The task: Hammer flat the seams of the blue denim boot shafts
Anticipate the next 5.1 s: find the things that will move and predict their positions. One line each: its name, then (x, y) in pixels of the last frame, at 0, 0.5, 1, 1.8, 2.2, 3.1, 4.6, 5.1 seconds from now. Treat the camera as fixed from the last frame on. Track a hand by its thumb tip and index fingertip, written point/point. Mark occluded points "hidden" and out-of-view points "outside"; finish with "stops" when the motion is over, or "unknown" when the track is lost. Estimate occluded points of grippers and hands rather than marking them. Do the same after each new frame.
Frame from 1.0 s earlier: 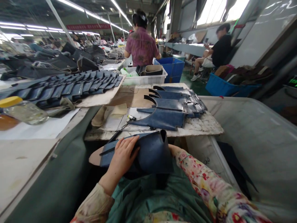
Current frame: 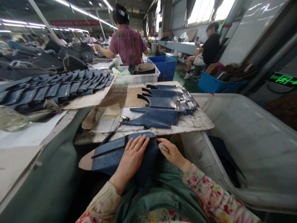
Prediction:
small scraper with white wrapped tip: (163, 147) (160, 154) (161, 152) (157, 149) (162, 146) (147, 143) (130, 150) (129, 149)
left hand: (142, 150)/(149, 140) (144, 148)/(149, 138) (143, 152)/(150, 142) (138, 147)/(144, 145) (152, 149)/(155, 142) (140, 150)/(144, 143) (120, 161)/(121, 151) (121, 154)/(124, 151)
right hand: (160, 149)/(157, 148) (162, 154)/(156, 151) (162, 153)/(157, 150) (159, 150)/(156, 149) (163, 149)/(157, 143) (151, 147)/(145, 142) (134, 154)/(128, 150) (133, 151)/(126, 150)

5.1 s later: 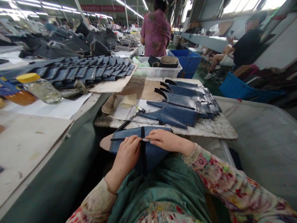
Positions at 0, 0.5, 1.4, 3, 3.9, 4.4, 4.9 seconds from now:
small hammer with black grip: (131, 118) (131, 118) (131, 118) hidden (110, 149) (122, 152) (135, 154)
small scraper with white wrapped tip: (147, 140) (145, 140) (139, 137) (155, 142) (159, 146) (160, 147) (164, 147)
left hand: (139, 143)/(141, 141) (139, 148)/(143, 142) (131, 148)/(134, 140) unknown
right hand: (151, 143)/(144, 140) (150, 144)/(143, 140) (143, 141)/(138, 138) (158, 147)/(153, 142) (163, 152)/(157, 145) (164, 152)/(158, 145) (168, 153)/(163, 146)

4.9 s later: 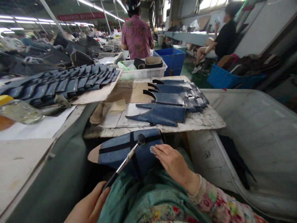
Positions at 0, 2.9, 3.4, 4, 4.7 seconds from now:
blue denim boot shaft: (132, 152) (291, 70) hidden hidden hidden
blue denim boot shaft: (162, 114) (162, 114) (162, 114) (157, 107) (155, 120)
small hammer with black grip: (124, 163) (118, 123) stops
small scraper with white wrapped tip: (154, 150) hidden (182, 126) (190, 94) (166, 122)
left hand: (106, 190)/(111, 183) (125, 133)/(126, 125) (134, 138)/(134, 135) (133, 136)/(135, 135) (155, 120)/(157, 114)

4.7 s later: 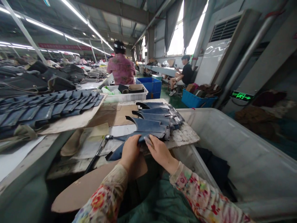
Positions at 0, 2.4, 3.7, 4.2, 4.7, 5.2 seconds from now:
blue denim boot shaft: (139, 142) (101, 177) (108, 190) (108, 192) (109, 186) (108, 187)
small scraper with white wrapped tip: (149, 142) (106, 130) (149, 174) (149, 175) (147, 155) (137, 161)
right hand: (148, 146)/(146, 142) (109, 134)/(110, 134) (151, 173)/(143, 167) (154, 174)/(144, 167) (151, 160)/(148, 151) (141, 166)/(135, 162)

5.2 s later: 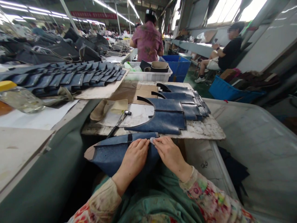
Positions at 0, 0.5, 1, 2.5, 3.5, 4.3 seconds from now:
blue denim boot shaft: (125, 154) (129, 161) (128, 162) (128, 161) (130, 162) (126, 164)
small scraper with white wrapped tip: (153, 141) (134, 144) (135, 145) (132, 145) (139, 143) (121, 146)
left hand: (146, 148)/(150, 142) (128, 153)/(131, 144) (126, 159)/(127, 147) (123, 153)/(130, 147) (125, 153)/(132, 144) (114, 157)/(118, 146)
right hand: (156, 146)/(151, 141) (138, 149)/(133, 144) (138, 150)/(134, 145) (135, 149)/(131, 146) (143, 146)/(138, 143) (123, 149)/(119, 146)

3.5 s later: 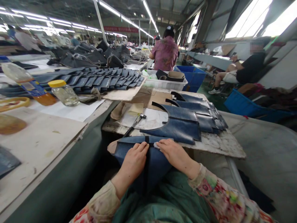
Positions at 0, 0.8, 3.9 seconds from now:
small hammer with black grip: (135, 125) (135, 125) (129, 160)
small scraper with white wrapped tip: (157, 145) (140, 145) (167, 158)
left hand: (144, 152)/(149, 145) (134, 153)/(137, 145) (116, 182)/(115, 181)
right hand: (161, 148)/(156, 145) (143, 148)/(139, 145) (172, 163)/(166, 154)

